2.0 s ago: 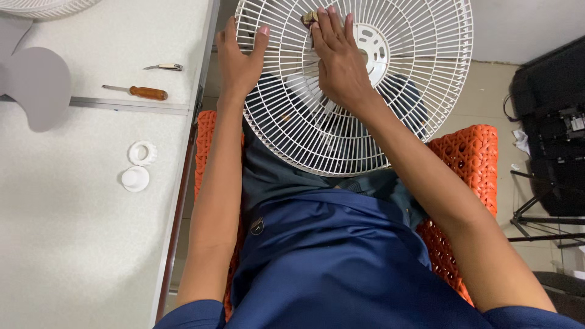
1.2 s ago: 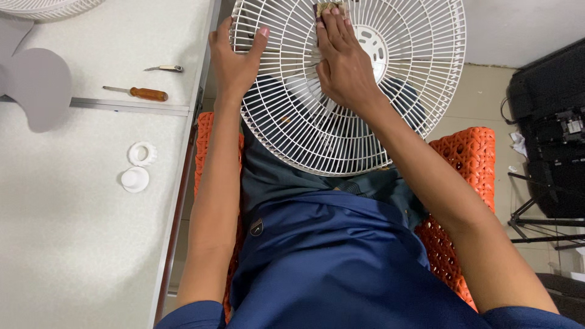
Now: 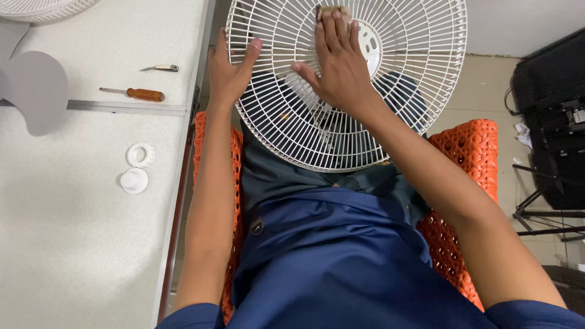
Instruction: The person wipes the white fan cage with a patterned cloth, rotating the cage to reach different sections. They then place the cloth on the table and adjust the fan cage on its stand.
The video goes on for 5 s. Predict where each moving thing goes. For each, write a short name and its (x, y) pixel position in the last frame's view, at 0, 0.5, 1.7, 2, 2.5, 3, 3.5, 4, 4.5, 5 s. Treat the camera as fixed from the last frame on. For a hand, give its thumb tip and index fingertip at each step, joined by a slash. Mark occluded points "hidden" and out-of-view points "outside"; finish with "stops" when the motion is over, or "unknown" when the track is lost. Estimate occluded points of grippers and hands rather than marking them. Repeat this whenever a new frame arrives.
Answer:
white wire fan cage: (351, 51) (352, 54) (352, 54) (351, 55) (342, 53) (349, 61) (351, 61) (351, 61) (351, 60) (342, 59)
patterned cloth: (332, 16) hidden (323, 29) (320, 32) (312, 40) (318, 48) (323, 54) (322, 33) (345, 23) (338, 22)
left hand: (260, 46)/(224, 33) (251, 34)/(234, 29) (247, 36)/(228, 42) (246, 39)/(222, 42) (234, 29)/(215, 29) (245, 35)/(222, 34) (257, 27)/(230, 10) (296, 33)/(289, 10) (297, 21)/outside (311, 32)/outside
right hand: (297, 69)/(324, 24) (304, 51)/(325, 10) (284, 80)/(315, 31) (285, 86)/(314, 36) (279, 99)/(306, 50) (286, 101)/(311, 53) (303, 103)/(318, 66) (304, 76)/(320, 37) (325, 62)/(344, 25) (336, 50)/(338, 23)

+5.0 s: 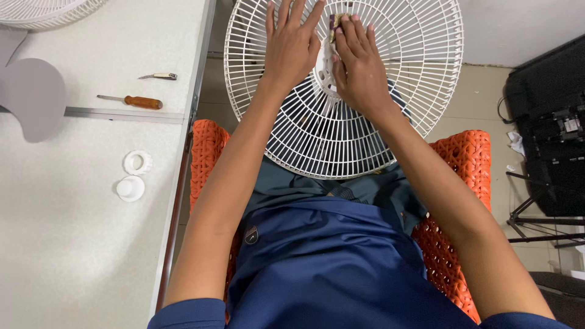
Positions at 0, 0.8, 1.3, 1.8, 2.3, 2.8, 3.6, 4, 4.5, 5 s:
patterned cloth: (340, 24) (319, 9) (321, 7) (328, 6) (335, 5) (327, 16) (334, 1) (355, 1) (359, 23) (378, 18)
left hand: (313, 33)/outside (299, 39)/(309, 8) (300, 42)/(308, 11) (300, 47)/(308, 16) (299, 48)/(307, 18) (299, 47)/(307, 17) (296, 49)/(305, 19) (295, 51)/(303, 22) stops
right hand: (337, 52)/(340, 25) (322, 45)/(328, 12) (321, 36)/(330, 2) (343, 18)/outside (338, 39)/(341, 7) (328, 50)/(331, 16) (332, 36)/(342, 3) (357, 30)/outside (370, 46)/(369, 17) (382, 50)/(383, 17)

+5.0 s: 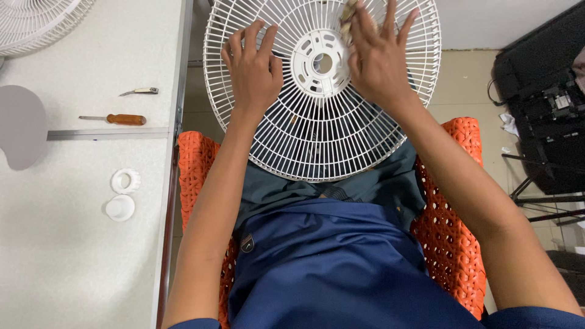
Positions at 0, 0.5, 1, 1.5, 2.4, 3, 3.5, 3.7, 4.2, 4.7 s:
white wire fan cage: (323, 63) (320, 57) (319, 60) (315, 56) (305, 46) (315, 50) stops
patterned cloth: (349, 18) (366, 13) (353, 39) (348, 47) (349, 51) (346, 67) (339, 54) (337, 54) (368, 26) (339, 50)
left hand: (269, 57)/(273, 28) (267, 54)/(271, 26) (266, 54)/(268, 26) (262, 52)/(264, 25) (249, 47)/(251, 17) (334, 60)/(338, 57) (324, 54)/(324, 52) (323, 55)/(326, 50) (315, 49)/(316, 36) (314, 60)/(309, 30)
right hand: (358, 49)/(354, 17) (362, 51)/(363, 17) (359, 65)/(359, 39) (361, 70)/(360, 44) (364, 68)/(356, 61) (360, 38)/(360, 57) (340, 54)/(345, 42) (339, 60)/(338, 45) (371, 37)/(357, 20) (357, 89)/(344, 62)

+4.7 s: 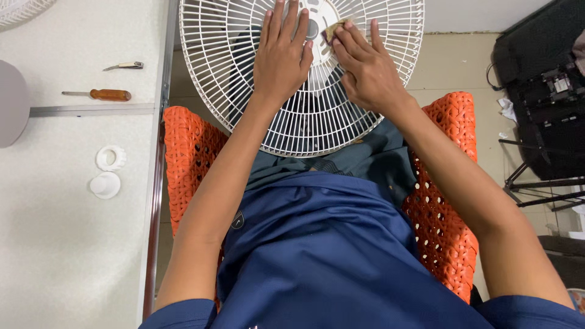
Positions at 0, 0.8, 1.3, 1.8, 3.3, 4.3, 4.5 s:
patterned cloth: (335, 32) (327, 35) (323, 24) (327, 26) (333, 50) (329, 33) (332, 41)
left hand: (309, 43)/(305, 11) (303, 43)/(300, 8) (301, 48)/(305, 19) (299, 48)/(302, 31) (301, 50)/(304, 31) (302, 52)/(303, 36) (299, 52)/(302, 37)
right hand: (353, 73)/(340, 45) (344, 70)/(332, 47) (338, 63)/(328, 38) (343, 62)/(327, 40) (350, 72)/(338, 48) (340, 59)/(330, 35) (340, 72)/(325, 52)

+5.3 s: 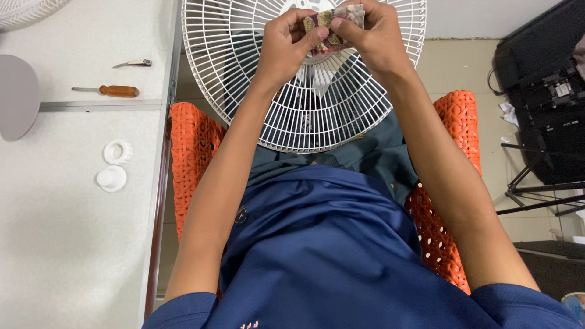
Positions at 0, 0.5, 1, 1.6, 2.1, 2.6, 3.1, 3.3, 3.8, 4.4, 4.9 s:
white wire fan cage: (308, 24) (305, 27) (310, 26) (310, 27) (307, 25) (309, 28) (312, 35) (318, 33) stops
patterned cloth: (329, 29) (329, 21) (325, 34) (322, 60) (315, 44) (308, 56) (299, 61) (298, 56) (289, 56) (285, 39) hidden
left hand: (322, 30)/(322, 21) (291, 33)/(292, 13) (293, 46)/(300, 19) (290, 48)/(301, 23) (288, 47)/(299, 22) (265, 39)/(265, 11) (245, 44)/(239, 20) (221, 41)/(196, 21) (226, 50)/(191, 45) (223, 52)/(195, 42) (224, 55)/(198, 43)
right hand: (335, 24)/(333, 20) (344, 45)/(331, 22) (326, 79)/(319, 51) (328, 94)/(314, 65) (325, 85)/(314, 57) (316, 89)/(301, 56) (303, 94)/(288, 65) (299, 91)/(290, 63) (290, 88)/(277, 57) (284, 69)/(280, 34) (282, 71)/(271, 36)

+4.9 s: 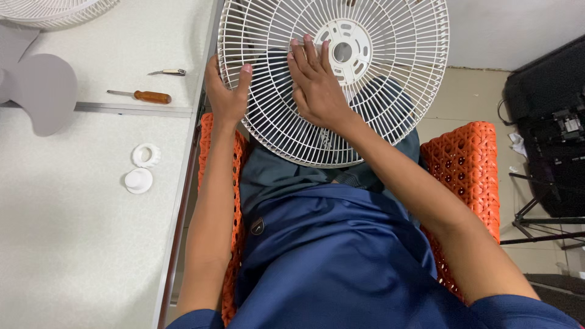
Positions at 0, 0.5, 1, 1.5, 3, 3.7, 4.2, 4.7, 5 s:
patterned cloth: hidden hidden hidden hidden (324, 34) (312, 7) (325, 14) (331, 31) (323, 7)
left hand: (249, 65)/(223, 52) (247, 66)/(223, 53) (248, 68)/(221, 54) (247, 66)/(217, 44) (296, 41)/(284, 7) (299, 49)/(290, 16) (298, 51)/(304, 15) (298, 51)/(302, 16) (299, 54)/(304, 20)
right hand: (303, 84)/(295, 50) (299, 87)/(292, 53) (311, 69)/(312, 32) (315, 68)/(312, 31) (330, 66)/(321, 40) (322, 38)/(318, 9) (338, 51)/(330, 24) (336, 59)/(329, 33) (327, 46)/(324, 15)

